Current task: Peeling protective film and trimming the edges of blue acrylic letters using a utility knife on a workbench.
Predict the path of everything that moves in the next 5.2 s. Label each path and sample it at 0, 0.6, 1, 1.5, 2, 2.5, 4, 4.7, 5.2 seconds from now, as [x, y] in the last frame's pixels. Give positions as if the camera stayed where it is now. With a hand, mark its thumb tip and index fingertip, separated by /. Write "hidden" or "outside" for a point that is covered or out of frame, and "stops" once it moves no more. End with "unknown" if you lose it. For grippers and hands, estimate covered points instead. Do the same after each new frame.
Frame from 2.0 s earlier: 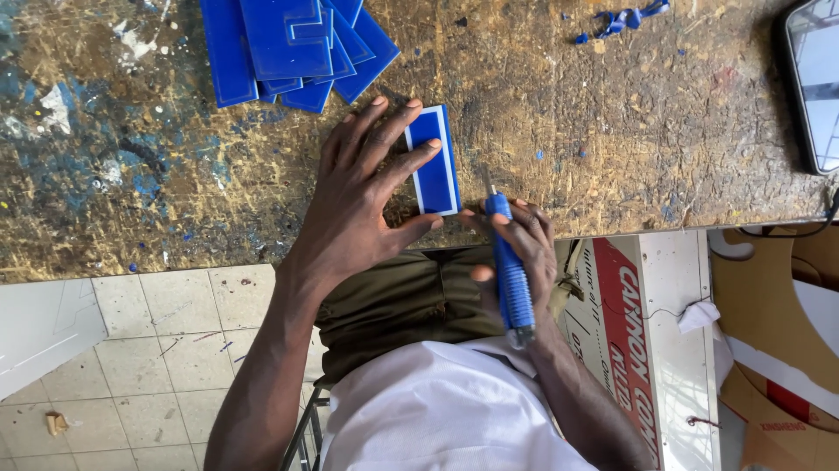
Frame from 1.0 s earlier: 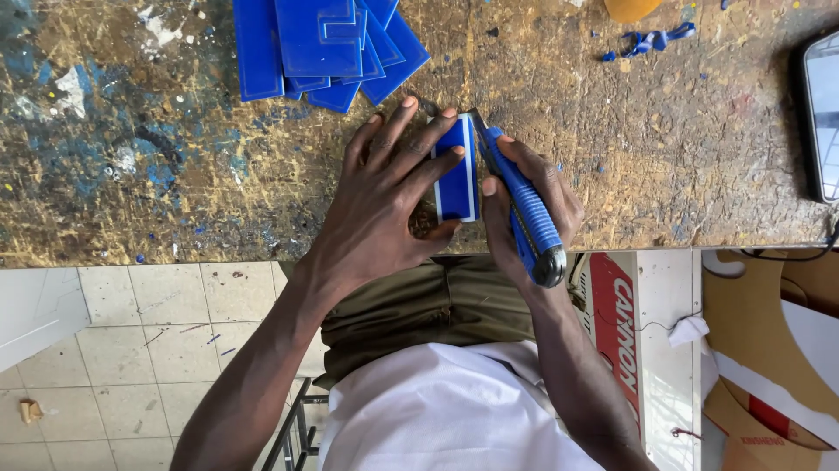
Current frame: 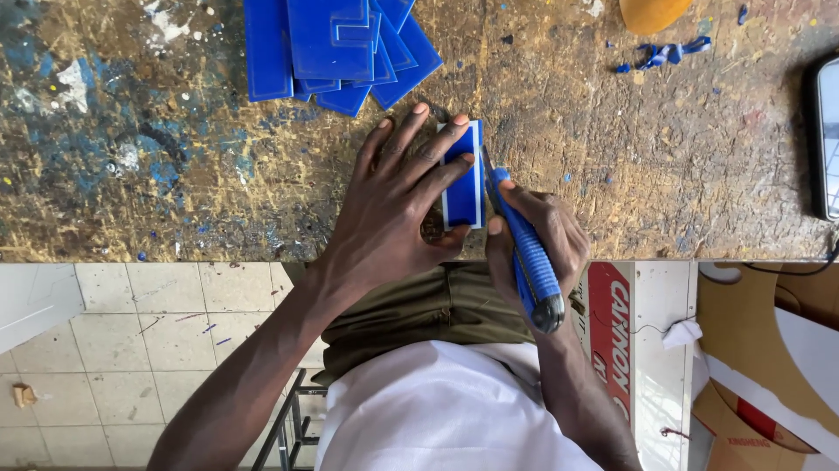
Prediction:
blue utility knife: [526, 246] [554, 326] [556, 304] [505, 258] [499, 225] [515, 233] [518, 219] [525, 218] [530, 218]
white-bordered blue acrylic letter I: [461, 175] [463, 181] [466, 187] [452, 189] [459, 199] [440, 218] [468, 183] stops
left hand: [469, 225]/[472, 160] [471, 231]/[476, 164] [479, 251]/[478, 164] [472, 242]/[463, 154] [455, 254]/[484, 157] [434, 269]/[467, 191] [472, 243]/[472, 160] [463, 241]/[480, 162] [464, 240]/[481, 164]
right hand: [493, 219]/[507, 190] [515, 297]/[517, 272] [522, 280]/[538, 247] [471, 244]/[495, 229] [472, 256]/[480, 204] [487, 227]/[505, 204] [478, 248]/[492, 183] [482, 248]/[502, 188] [496, 223]/[512, 196]

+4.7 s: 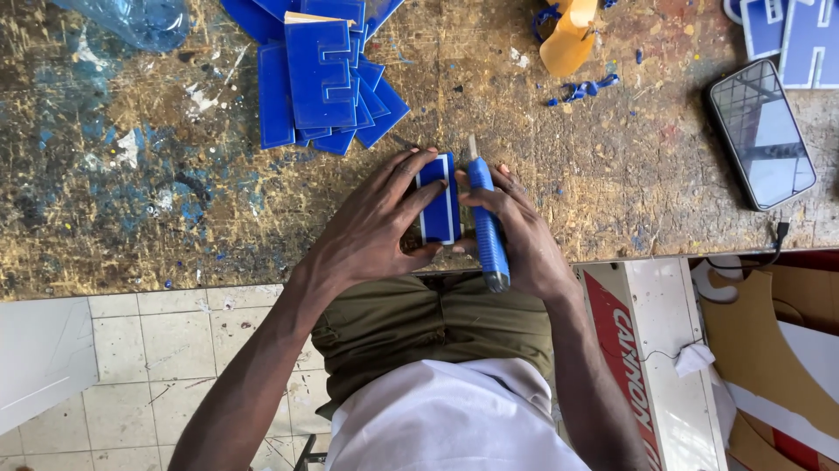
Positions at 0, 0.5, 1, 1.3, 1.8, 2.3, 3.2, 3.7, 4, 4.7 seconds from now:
blue utility knife: [486, 221] [491, 221] [492, 223] [490, 223] [487, 226] [486, 228] [486, 229] [577, 240] [508, 273] [517, 218]
right hand: [455, 252]/[463, 197] [465, 230]/[473, 203] [468, 222]/[470, 202] [465, 220]/[462, 200] [466, 224]/[461, 203] [462, 242]/[466, 211] [461, 246]/[466, 212] [536, 227]/[566, 222] [482, 257]/[488, 251] [485, 196]/[491, 175]

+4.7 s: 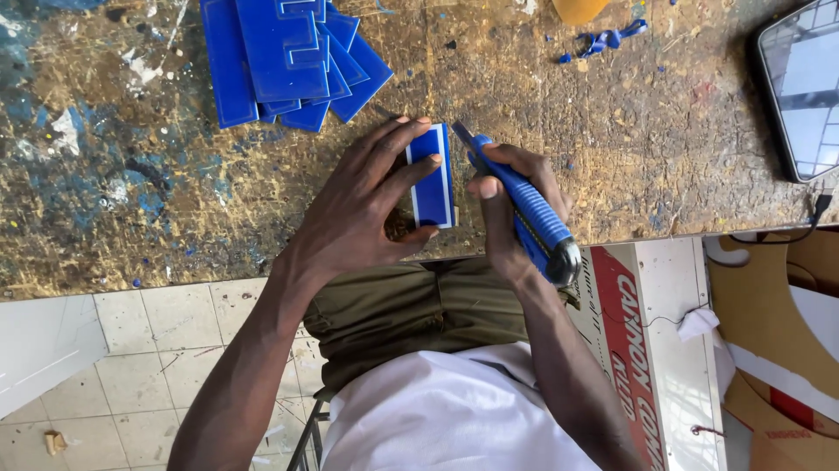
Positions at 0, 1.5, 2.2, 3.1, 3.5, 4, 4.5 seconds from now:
blue utility knife: [524, 207] [516, 199] [512, 206] stops
right hand: [486, 184]/[492, 154] [474, 173]/[474, 154] [470, 182]/[468, 160] stops

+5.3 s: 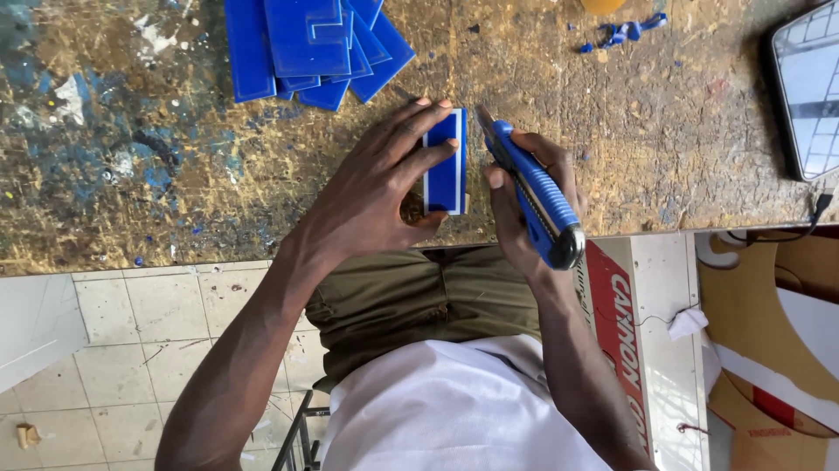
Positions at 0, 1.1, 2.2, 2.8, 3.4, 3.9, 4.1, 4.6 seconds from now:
blue utility knife: [535, 192] [527, 191] [528, 188] [523, 192] [524, 193] [502, 194] [496, 196] [498, 224]
right hand: [492, 176]/[519, 140] [489, 172]/[511, 142] [487, 165]/[504, 141] [483, 173]/[501, 143] [488, 174]/[513, 144] [469, 172]/[492, 147] [463, 175]/[487, 150] [466, 206]/[488, 179]

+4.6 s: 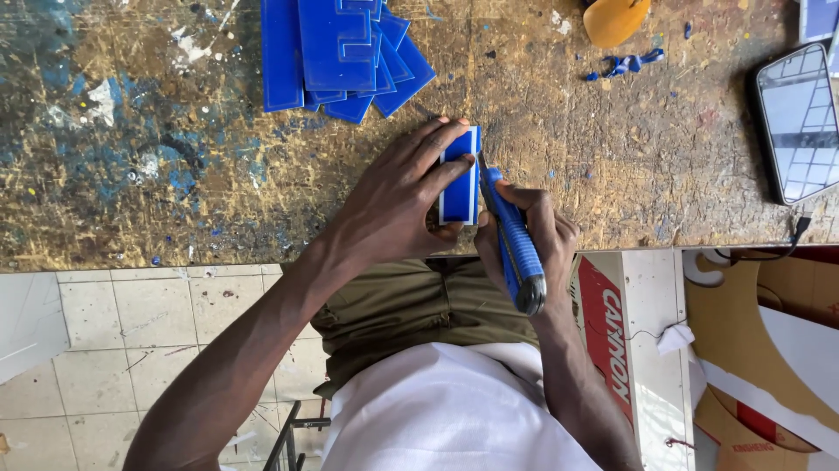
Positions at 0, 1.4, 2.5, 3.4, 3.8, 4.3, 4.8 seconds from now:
blue utility knife: [513, 235] [574, 238] [527, 229] [583, 239] [584, 237] [571, 230] [586, 218]
white-bordered blue acrylic letter I: [459, 177] [445, 160] [386, 159] [386, 159] [387, 164] [384, 166] [495, 190]
plain blue acrylic rectangle: [478, 177] [478, 177] [473, 171] [527, 167] stops
left hand: [458, 225]/[471, 156] [450, 218]/[459, 134] [463, 214]/[477, 202] [424, 226]/[414, 144] [382, 219]/[385, 161] [390, 223]/[404, 141] [509, 237]/[509, 163]
right hand: [483, 218]/[504, 194] [515, 285]/[588, 188] [529, 244]/[515, 202] [607, 214]/[594, 208] [632, 225]/[605, 167] [605, 226]/[592, 170] [609, 204]/[607, 194]

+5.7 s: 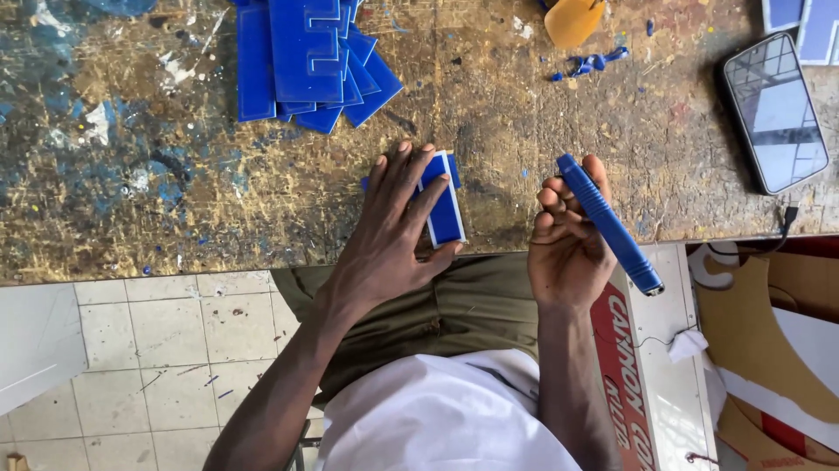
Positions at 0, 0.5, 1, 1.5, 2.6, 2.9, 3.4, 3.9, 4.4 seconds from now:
blue utility knife: [607, 222] [556, 240] [514, 233] [514, 232] [513, 230] [512, 230] [505, 229] [498, 236] [502, 259]
right hand: [570, 213]/[588, 160] [516, 220]/[540, 198] [474, 211]/[490, 188] [473, 211]/[491, 187] [473, 217]/[478, 180] [473, 212]/[477, 178] [469, 212]/[475, 182] [465, 214]/[471, 185] [471, 235]/[471, 205]

